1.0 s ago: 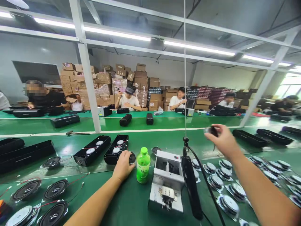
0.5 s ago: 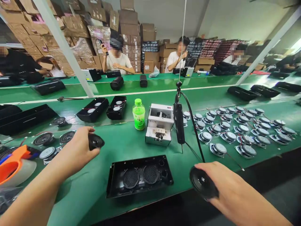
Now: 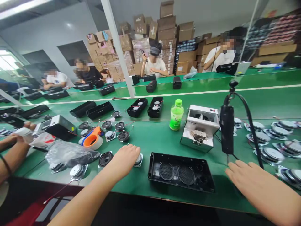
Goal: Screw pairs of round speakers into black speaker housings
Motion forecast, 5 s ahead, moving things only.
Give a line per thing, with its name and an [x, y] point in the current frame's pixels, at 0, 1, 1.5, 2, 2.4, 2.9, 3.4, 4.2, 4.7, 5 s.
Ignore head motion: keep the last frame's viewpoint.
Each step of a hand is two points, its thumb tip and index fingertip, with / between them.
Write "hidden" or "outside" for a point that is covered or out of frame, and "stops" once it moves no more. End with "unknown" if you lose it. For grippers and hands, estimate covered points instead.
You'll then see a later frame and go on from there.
round speaker with red wire: [137, 160] [134, 151] [163, 165] [167, 171] [166, 170] [165, 169] [164, 167] [167, 167] stops
round speaker with red wire: [252, 200] [232, 184] [201, 171] [191, 171] [190, 168] [188, 168] [186, 169] stops
left hand: [127, 159]/[136, 160] [136, 152]/[134, 146] [154, 170]/[168, 154] [159, 170]/[169, 173] [167, 176]/[172, 172] [170, 167]/[172, 173] [159, 172]/[164, 173] [164, 168]/[170, 172] [162, 173]/[173, 173] [163, 171]/[170, 172]
right hand: [237, 181]/[229, 181] [233, 188]/[223, 175] [211, 180]/[199, 163] [195, 176]/[184, 166] [197, 173]/[186, 165] [195, 173]/[186, 164] [193, 174]/[184, 166] [192, 173]/[184, 168] [192, 175]/[185, 167] [194, 177]/[185, 168]

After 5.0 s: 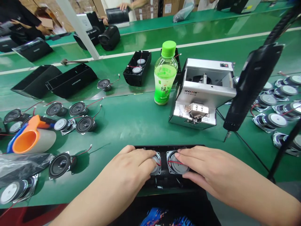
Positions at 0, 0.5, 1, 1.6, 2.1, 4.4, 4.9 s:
left hand: [145, 170]/[156, 168] [144, 168]/[153, 167] [148, 169]/[155, 163] [146, 168]/[156, 164] [147, 168]/[156, 164] [183, 181]/[177, 163] [179, 178]/[175, 160]

